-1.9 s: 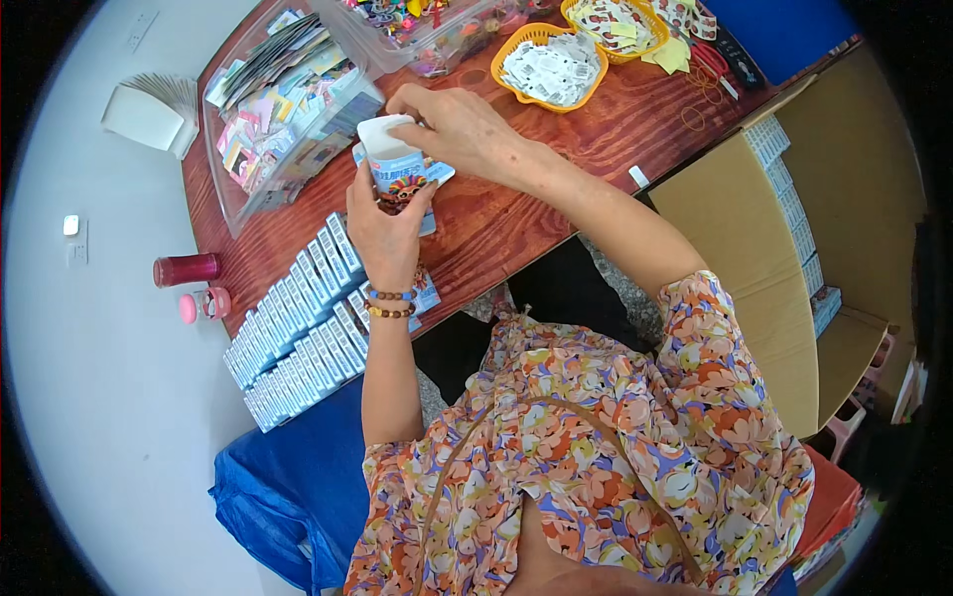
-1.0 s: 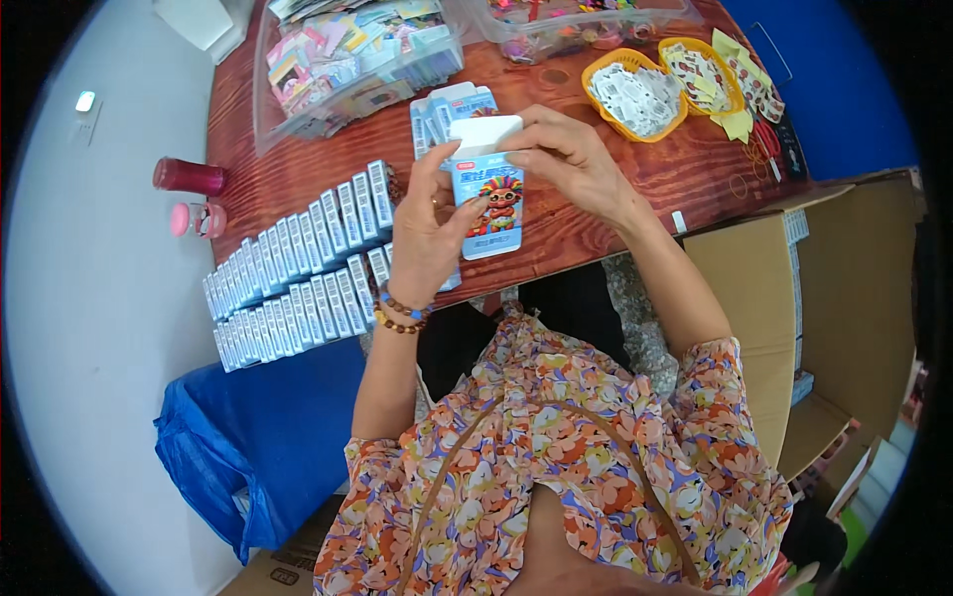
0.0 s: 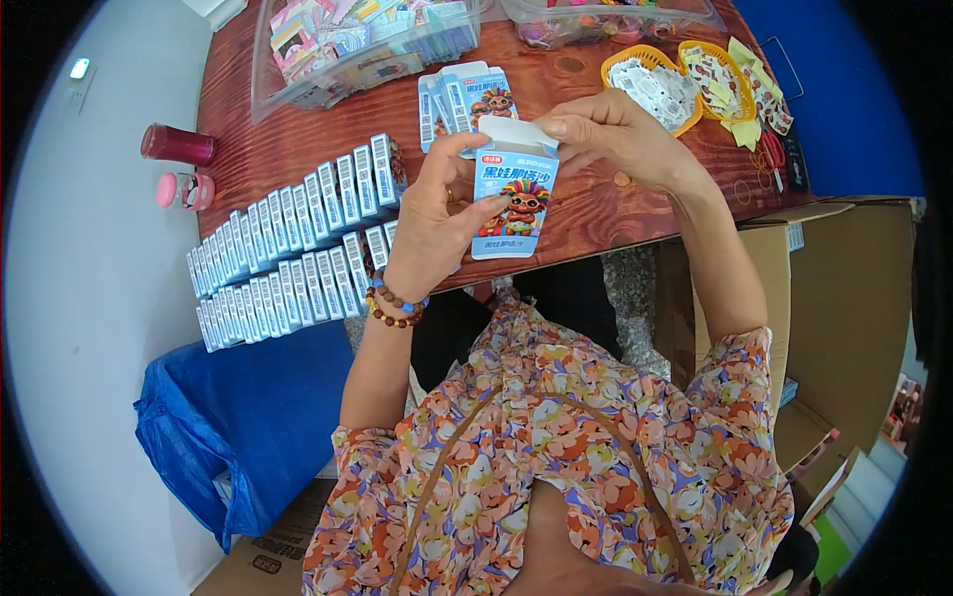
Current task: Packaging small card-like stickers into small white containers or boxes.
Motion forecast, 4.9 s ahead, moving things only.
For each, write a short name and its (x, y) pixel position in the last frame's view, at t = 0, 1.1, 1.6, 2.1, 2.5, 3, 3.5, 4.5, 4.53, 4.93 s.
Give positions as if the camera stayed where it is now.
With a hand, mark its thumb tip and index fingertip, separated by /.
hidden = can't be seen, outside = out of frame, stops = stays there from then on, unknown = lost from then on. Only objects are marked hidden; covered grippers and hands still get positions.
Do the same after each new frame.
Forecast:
light blue cartoon box: (512, 198) (512, 201) (522, 199) (492, 134) (391, 135) (389, 128) (398, 137) (437, 130) (442, 130) (456, 109)
green and white card: hidden hidden hidden hidden hidden (454, 18) (445, 16) (462, 84) (469, 85) (464, 95)
left hand: (504, 201)/(486, 143) (507, 196)/(475, 123) (516, 195)/(505, 137) (512, 182)/(421, 106) (444, 155)/(368, 106) (440, 156)/(369, 107) (447, 168)/(384, 119) (476, 155)/(408, 110) (481, 154)/(413, 108) (490, 147)/(423, 97)
right hand: (545, 127)/(523, 140) (549, 165)/(519, 136) (549, 166)/(524, 130) (514, 107)/(493, 102) outside (455, 7)/outside (447, 8)/outside (490, 51)/(510, 57) (493, 51)/(513, 56) (501, 24)/(492, 11)

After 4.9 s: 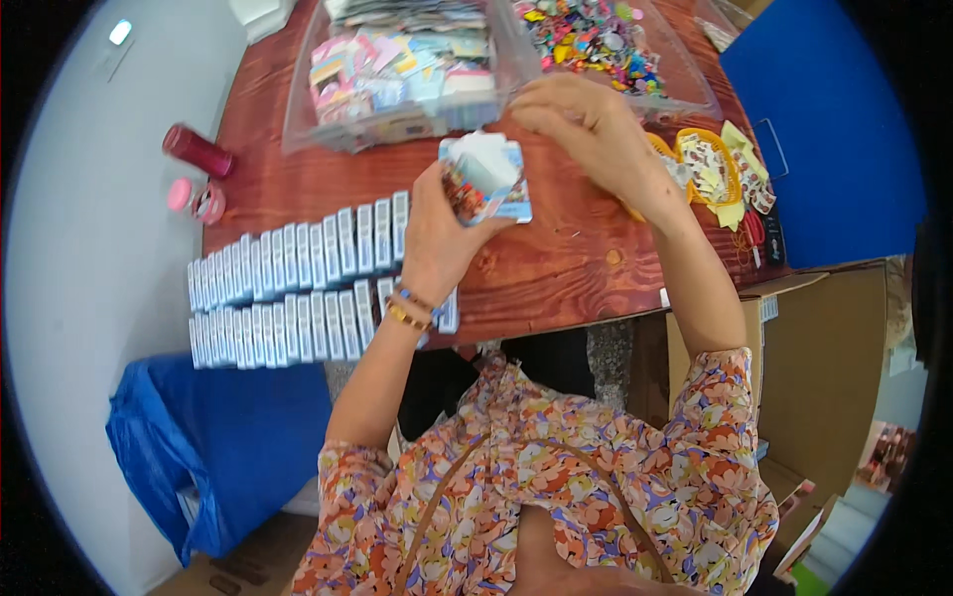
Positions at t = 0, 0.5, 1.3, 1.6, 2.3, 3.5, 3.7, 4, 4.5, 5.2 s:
light blue cartoon box: (476, 183) (466, 203) (469, 211) (487, 180) (492, 200) (535, 235) (536, 237) (547, 229) (593, 202) (572, 203)
green and white card: (485, 171) (465, 195) (467, 206) hidden hidden hidden hidden hidden hidden hidden
thin red plastic toy: hidden (570, 84) (582, 60) (588, 48) (514, 112) hidden hidden hidden hidden hidden
small white sticker: hidden hidden hidden hidden hidden hidden hidden (662, 176) (626, 165) hidden
left hand: (501, 222)/(448, 167) (502, 241)/(457, 184) (503, 249)/(459, 188) (506, 220)/(459, 160) (514, 235)/(459, 178) (553, 275)/(508, 204) (555, 279)/(513, 207) (564, 273)/(523, 203) (593, 239)/(568, 180) (589, 238)/(555, 183)
right hand: (533, 114)/(526, 99) (578, 79)/(570, 76) (596, 96)/(592, 91) (576, 55)/(577, 52) (503, 111)/(499, 100) (634, 176)/(643, 173) (636, 169)/(640, 166) (657, 154)/(651, 159) (641, 174)/(632, 179) (701, 178)/(711, 172)

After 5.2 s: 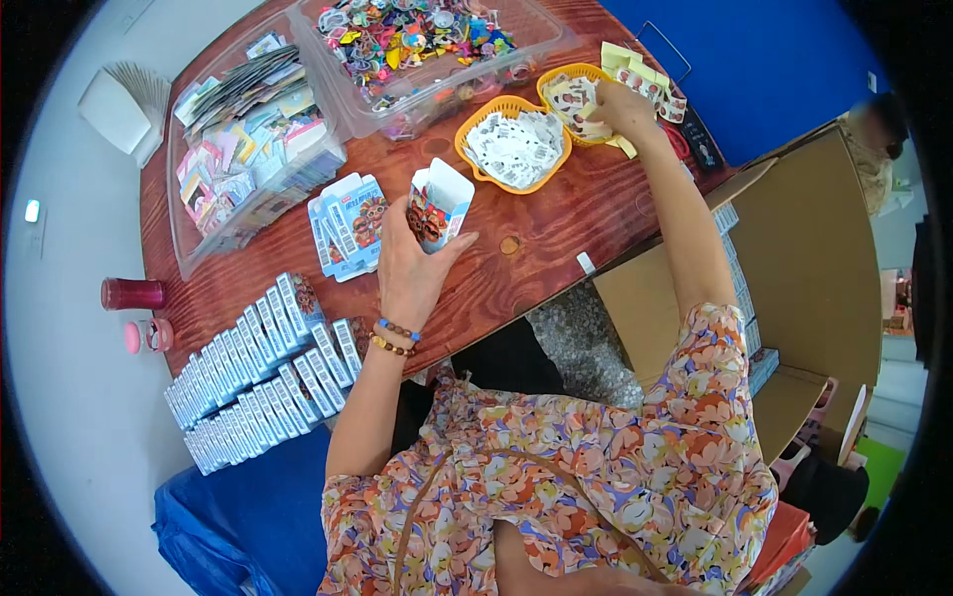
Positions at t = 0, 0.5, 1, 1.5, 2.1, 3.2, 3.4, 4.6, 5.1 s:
light blue cartoon box: (436, 209) (432, 216) (375, 233) (382, 280) (386, 316) (401, 328) (408, 335) (419, 336) (405, 330)
yellow-backed sticker: (594, 116) (506, 136) hidden hidden hidden hidden hidden hidden hidden
left hand: (469, 236)/(411, 197) (459, 246)/(400, 204) (425, 239)/(354, 219) (376, 272)/(349, 242) (385, 298)/(374, 268) (400, 312)/(364, 264) (403, 318)/(370, 267) (408, 314)/(403, 288) (401, 328)/(395, 306)
right hand: (593, 110)/(603, 100) (523, 123)/(524, 128) (420, 235)/(418, 202) (415, 235)/(400, 225) (387, 246)/(381, 246) (416, 283)/(397, 271) (417, 287)/(400, 274) (444, 292)/(423, 280) (442, 293)/(417, 269)

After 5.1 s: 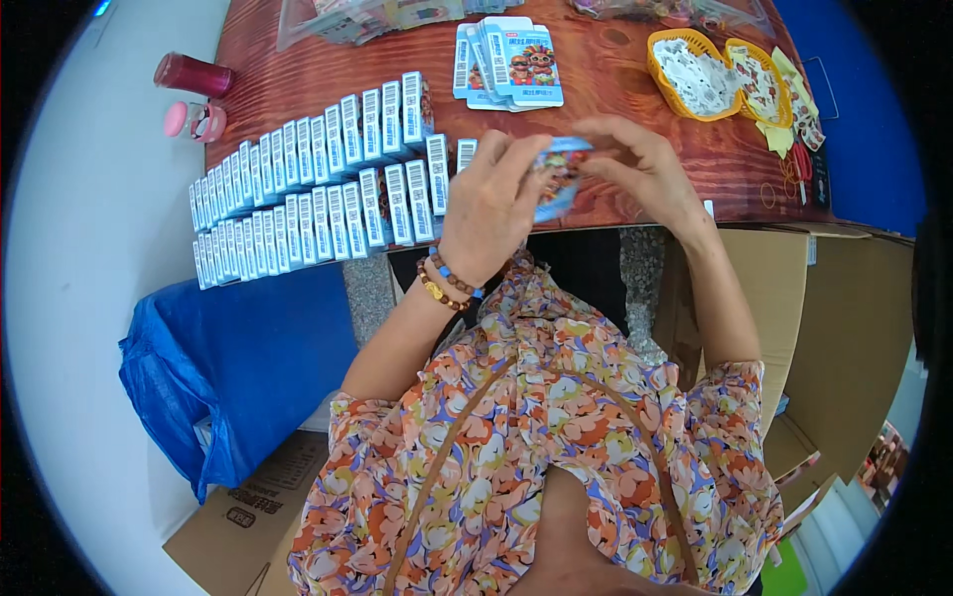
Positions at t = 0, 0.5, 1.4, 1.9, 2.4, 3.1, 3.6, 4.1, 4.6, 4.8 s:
light blue cartoon box: (554, 177) (524, 179) (479, 184) stops
light blue cartoon box: (532, 64) (532, 64) (560, 84) (599, 108) (577, 83) (581, 138) (578, 153) (576, 156) (594, 110) (555, 52)
left hand: (539, 177)/(548, 150) (486, 156)/(482, 138) (533, 77)/(511, 36) (585, 136)/(565, 63) (577, 119)/(536, 61) (568, 135)/(554, 85) (565, 153)/(545, 89) (567, 155)/(562, 96) (562, 123)/(548, 77) (567, 101)/(489, 19)
right hand: (589, 164)/(575, 129) (518, 189)/(503, 161) (602, 119)/(594, 100) (615, 83)/(610, 95) (606, 96)/(615, 73) (607, 90)/(597, 80) (601, 103)/(581, 92) (604, 132)/(585, 100) (625, 100)/(607, 77) (577, 46)/(555, 35)

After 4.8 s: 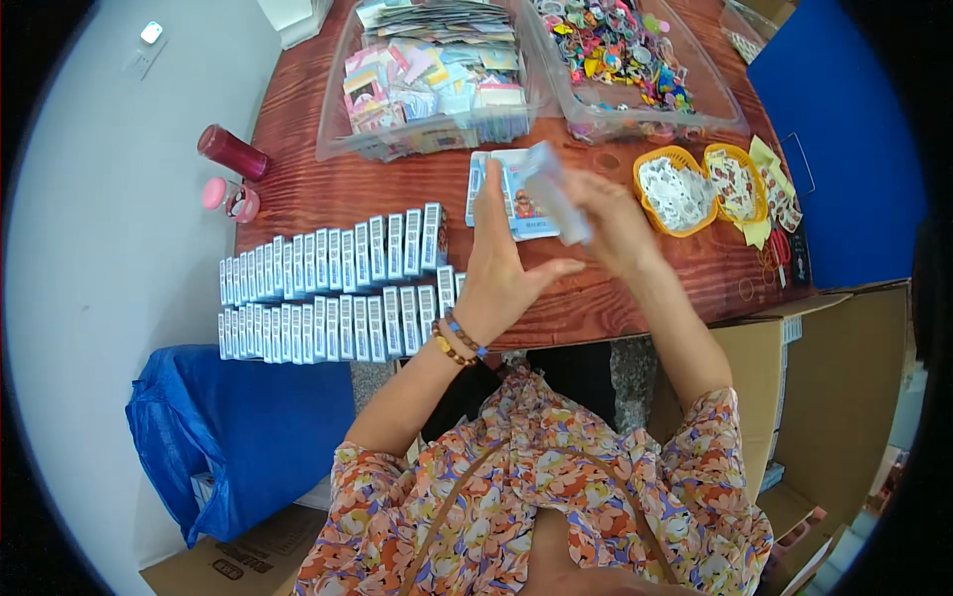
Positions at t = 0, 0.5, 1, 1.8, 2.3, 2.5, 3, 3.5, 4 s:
light blue cartoon box: (552, 195) (429, 203) (460, 183) (521, 182) (501, 184) (490, 183) (500, 184) (504, 184) (528, 186)
pink and white card: (500, 97) (501, 87) (501, 79) (546, 157) (514, 162) (505, 159) (513, 156) (513, 157) hidden
left hand: (560, 241)/(500, 167) (482, 225)/(423, 179) (501, 220)/(444, 172) (545, 213)/(497, 150) (526, 219)/(480, 159) (520, 225)/(476, 167) (524, 223)/(482, 163) (525, 224)/(484, 164) (550, 219)/(505, 161)
right hand: (571, 185)/(554, 173) (502, 102)/(501, 81) (517, 63)/(525, 58) (551, 145)/(566, 152) (599, 77)/(600, 77) (575, 96)/(574, 93) (587, 90)/(590, 91) (590, 98)/(592, 95) (540, 150)/(533, 147)

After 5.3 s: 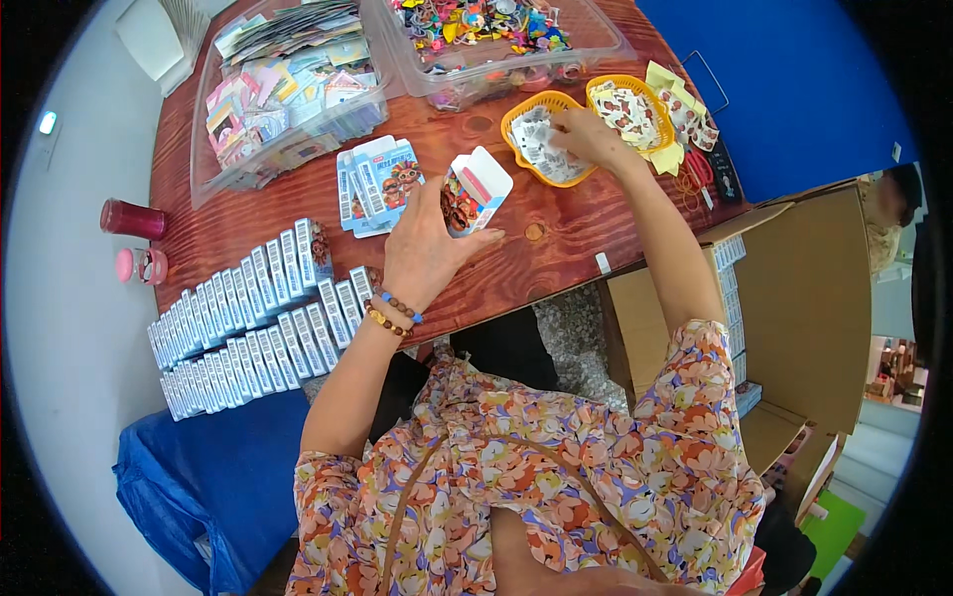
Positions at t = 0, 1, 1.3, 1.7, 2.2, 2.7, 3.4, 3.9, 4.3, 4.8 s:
light blue cartoon box: (472, 194) (501, 174) (489, 175) (486, 183) (459, 191) (433, 184) (431, 255) (432, 274) (423, 274) (431, 287)
pink and white card: (472, 182) (507, 160) (491, 165) (486, 176) hidden hidden hidden hidden hidden hidden
small white sticker: (554, 145) (530, 152) hidden hidden hidden hidden hidden hidden hidden hidden
yellow-backed sticker: hidden hidden hidden (636, 115) (457, 163) hidden hidden hidden hidden hidden
left hand: (493, 237)/(442, 178) (516, 211)/(478, 158) (501, 212)/(460, 162) (497, 222)/(454, 172) (478, 227)/(429, 178) (450, 209)/(392, 177) (418, 261)/(409, 220) (417, 277)/(388, 226) (414, 276)/(392, 223) (418, 292)/(413, 253)
right hand: (556, 138)/(560, 139) (523, 158)/(521, 145) (616, 106)/(626, 106) (633, 115)/(636, 111) (473, 181)/(467, 153) (459, 193)/(460, 161) (449, 195)/(439, 197) (442, 230)/(424, 223) (440, 247)/(416, 224) (459, 261)/(436, 248)

